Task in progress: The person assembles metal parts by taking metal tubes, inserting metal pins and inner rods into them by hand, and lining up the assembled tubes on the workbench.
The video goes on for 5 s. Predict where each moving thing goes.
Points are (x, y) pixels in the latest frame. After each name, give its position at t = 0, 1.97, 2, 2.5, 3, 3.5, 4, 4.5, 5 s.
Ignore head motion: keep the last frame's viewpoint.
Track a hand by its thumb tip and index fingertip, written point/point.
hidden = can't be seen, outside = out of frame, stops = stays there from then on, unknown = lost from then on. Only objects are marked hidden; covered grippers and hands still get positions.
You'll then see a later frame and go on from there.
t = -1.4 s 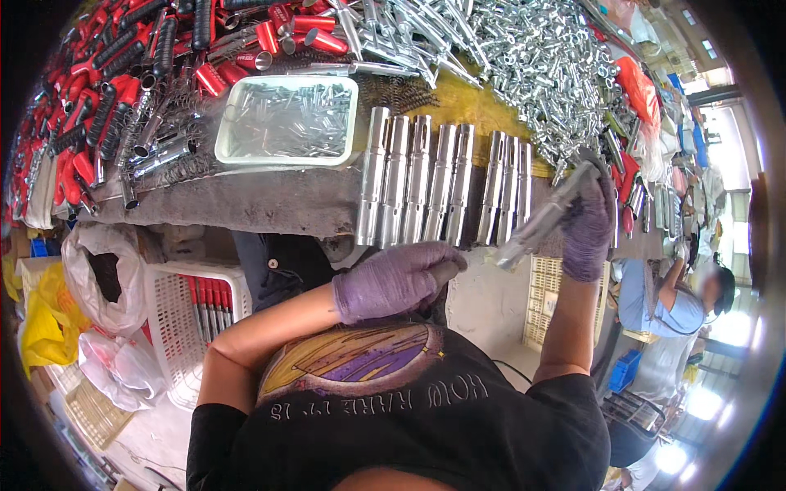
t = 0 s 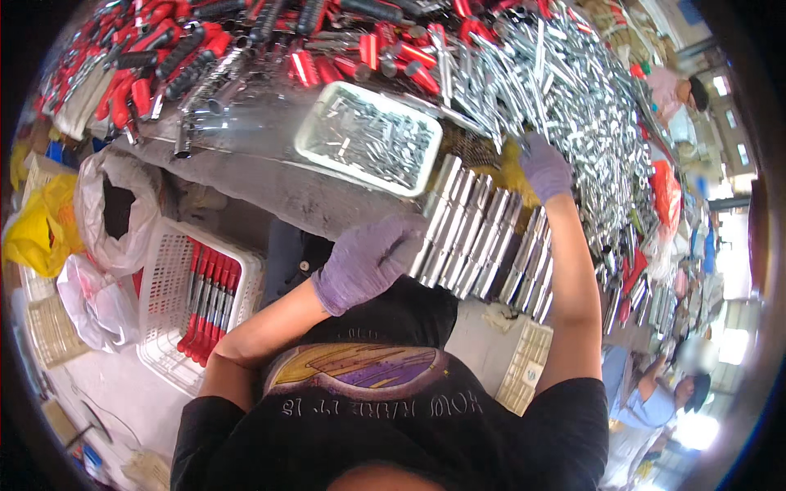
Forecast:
steel inner rod: hidden hidden hidden (417, 171) (341, 185) (253, 230) (237, 245) (321, 238) (261, 217)
left hand: (410, 242)/(414, 223) (393, 241)/(404, 223) (394, 241)/(405, 223) (393, 177)/(418, 158) (282, 192)/(312, 186) (229, 203)/(243, 198) (208, 203)/(235, 209) (315, 273)/(325, 292) (254, 212)/(278, 212)
right hand: (528, 151)/(534, 144) (555, 37)/(567, 39) (558, 39)/(569, 41) (446, 198)/(441, 174) (363, 202)/(339, 153) (353, 140)/(364, 137) (392, 188)/(389, 163) (343, 115)/(365, 126) (335, 102)/(328, 81)

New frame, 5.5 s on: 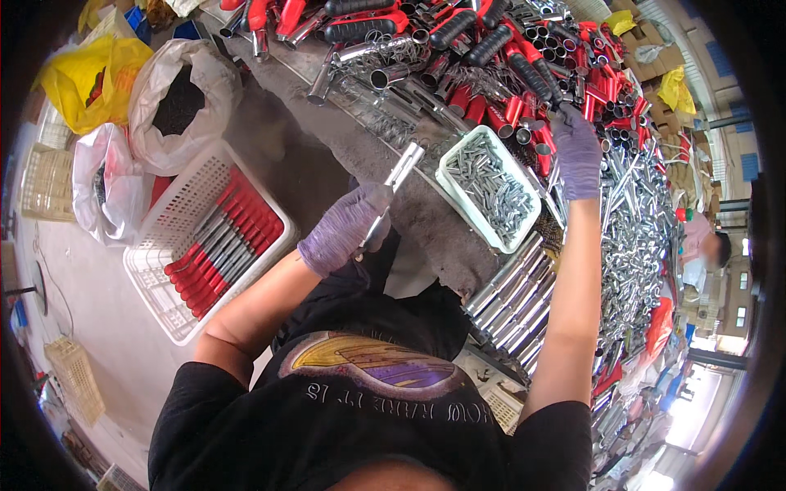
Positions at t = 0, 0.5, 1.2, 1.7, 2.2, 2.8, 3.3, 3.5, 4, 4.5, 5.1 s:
slotted chrome tube: hidden hidden (475, 91) (489, 236) (477, 250) (455, 217) (471, 230) (463, 240) (488, 315) (520, 316) (556, 316)
steel inner rod: (389, 194) (434, 207) (399, 182) (439, 269) hidden hidden hidden hidden hidden hidden hidden
left hand: (386, 189)/(389, 214) (428, 213)/(433, 207) (388, 180)/(395, 186) (458, 242)/(469, 240) (468, 264)/(477, 257) (449, 230)/(452, 233) (463, 251)/(469, 243) (456, 259)/(454, 249) (474, 339)/(485, 304) (505, 287)/(510, 265) (527, 344)/(540, 303)
right hand: (556, 121)/(558, 108) (489, 173)/(482, 157) (493, 79)/(503, 59) (527, 188)/(516, 187) (492, 211)/(486, 218) (510, 190)/(509, 189) (473, 250)/(478, 243) (472, 267)/(478, 255) (492, 331)/(504, 303) (511, 258)/(518, 245) (606, 276)/(596, 287)

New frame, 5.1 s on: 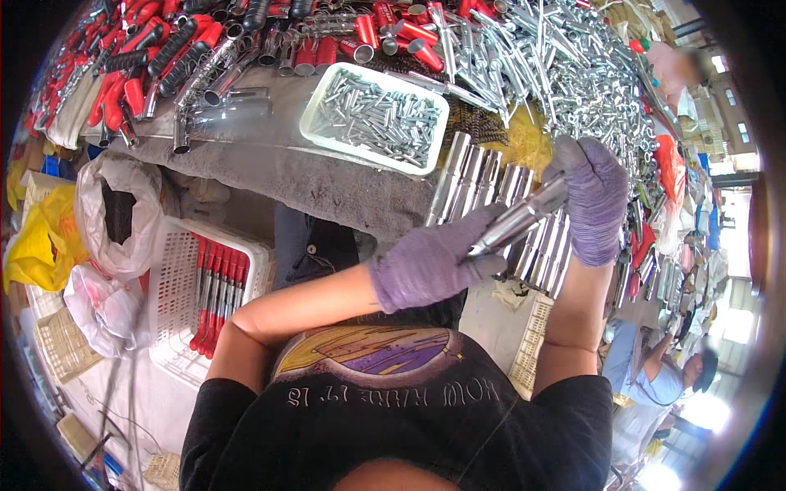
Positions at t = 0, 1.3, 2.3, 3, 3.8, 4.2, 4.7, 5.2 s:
slotted chrome tube: (522, 215) hidden (571, 238) (571, 238) hidden hidden hidden hidden
steel inner rod: hidden hidden hidden hidden (450, 161) (357, 160) (346, 207) (264, 159)
short steel fitting: hidden (545, 178) (466, 202) hidden hidden hidden hidden hidden
left hand: (498, 263)/(496, 207) (428, 141)/(428, 128) (466, 221)/(473, 187) (409, 197)/(416, 178) (413, 139)/(431, 129) (352, 160)/(370, 150) (367, 219)/(370, 221) (289, 186)/(281, 155)
right hand: (553, 140)/(550, 158) (517, 163)/(518, 152) (495, 201)/(445, 220) (560, 57)/(575, 53) (467, 170)/(460, 126) (418, 205)/(387, 149) (317, 163)/(356, 162) (314, 92)/(332, 69)

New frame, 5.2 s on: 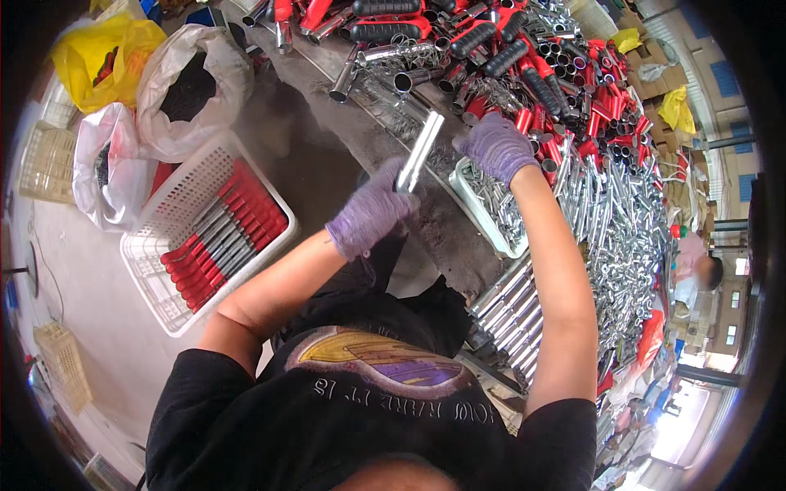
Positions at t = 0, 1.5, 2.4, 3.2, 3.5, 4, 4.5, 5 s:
slotted chrome tube: hidden (498, 116) (555, 245) (519, 262) (505, 269) (488, 249) (487, 236) (481, 242)
steel inner rod: (411, 166) (395, 128) (463, 232) hidden hidden hidden hidden hidden
left hand: (422, 203)/(423, 172) (397, 137)/(397, 131) (458, 233)/(457, 228) (517, 296)/(499, 235) (503, 289)/(504, 268) (479, 270)/(475, 263) (480, 261)/(478, 255) (474, 268)/(472, 234)
right hand: (461, 140)/(479, 130) (536, 131)/(524, 121) (565, 240)/(578, 212) (561, 219)/(544, 226) (535, 229)/(519, 240) (509, 203)/(503, 198) (509, 244)/(512, 233) (493, 258)/(503, 241)

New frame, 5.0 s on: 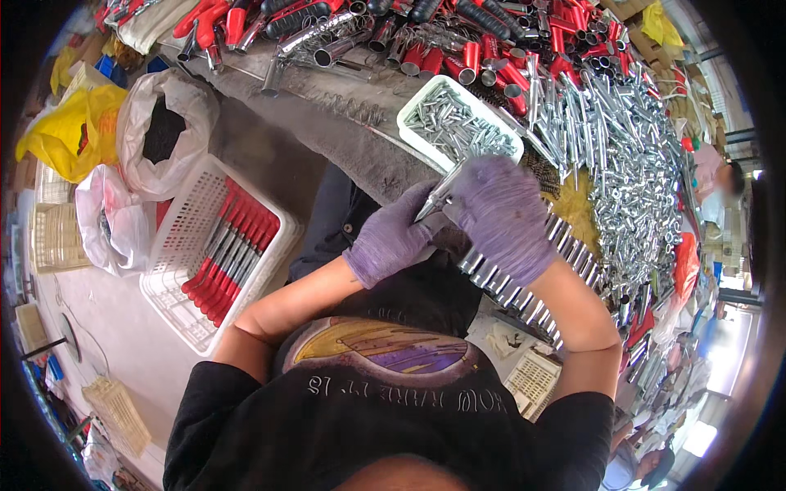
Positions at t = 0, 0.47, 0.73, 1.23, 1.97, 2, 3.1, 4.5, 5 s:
slotted chrome tube: (445, 190) (500, 192) (481, 209) (530, 269) (583, 321) (585, 322) hidden hidden hidden
short steel fitting: hidden hidden hidden hidden hidden hidden (520, 257) (525, 242) (560, 190)
left hand: (444, 221)/(438, 185) (485, 226)/(489, 183) (468, 233)/(465, 203) (513, 291)/(516, 248) (471, 250)/(475, 241) (469, 248)/(473, 241) (522, 266)/(542, 226) (522, 264)/(538, 234) (538, 229)/(558, 196)
right hand: (460, 204)/(467, 183) (503, 196)/(509, 168) (471, 217)/(489, 183) (591, 226)/(573, 216) (603, 287)/(609, 287) (606, 287)/(612, 285) (536, 274)/(509, 252) (538, 239)/(495, 233) (546, 210)/(502, 192)

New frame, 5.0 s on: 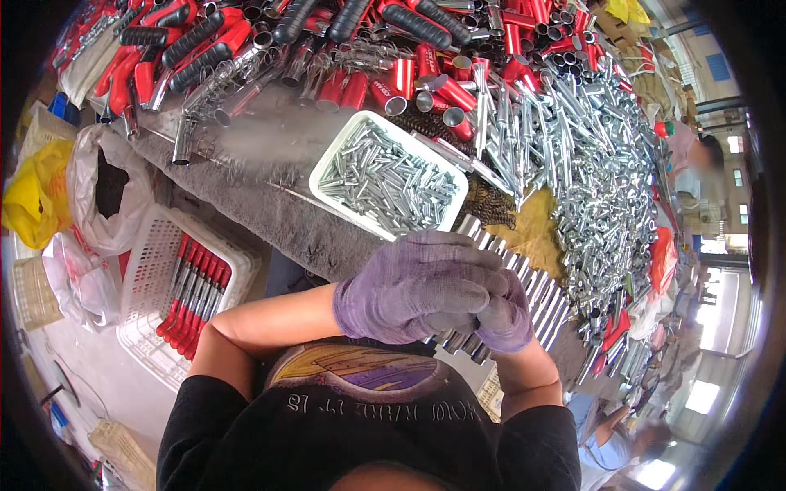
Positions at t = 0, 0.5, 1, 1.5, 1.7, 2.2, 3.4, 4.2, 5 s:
steel inner rod: hidden hidden hidden (432, 266) (385, 265) (328, 321) (297, 254) (289, 262) (253, 233)
short steel fitting: (507, 253) (538, 193) hidden hidden hidden hidden hidden hidden hidden
left hand: (469, 322)/(492, 293) (437, 282)/(447, 237) (399, 268)/(409, 249) (422, 285)/(423, 236) (374, 271)/(392, 251) (315, 278)/(341, 284) (293, 264)/(312, 266) (284, 277)/(296, 245) (239, 231)/(258, 221)
right hand: (480, 302)/(431, 269) (516, 185)/(519, 167) (576, 83)/(583, 74) (439, 281)/(444, 255) (432, 284)/(438, 259) (292, 260)/(338, 249) (313, 122)/(324, 103) (293, 208)/(304, 208) (370, 49)/(376, 45)

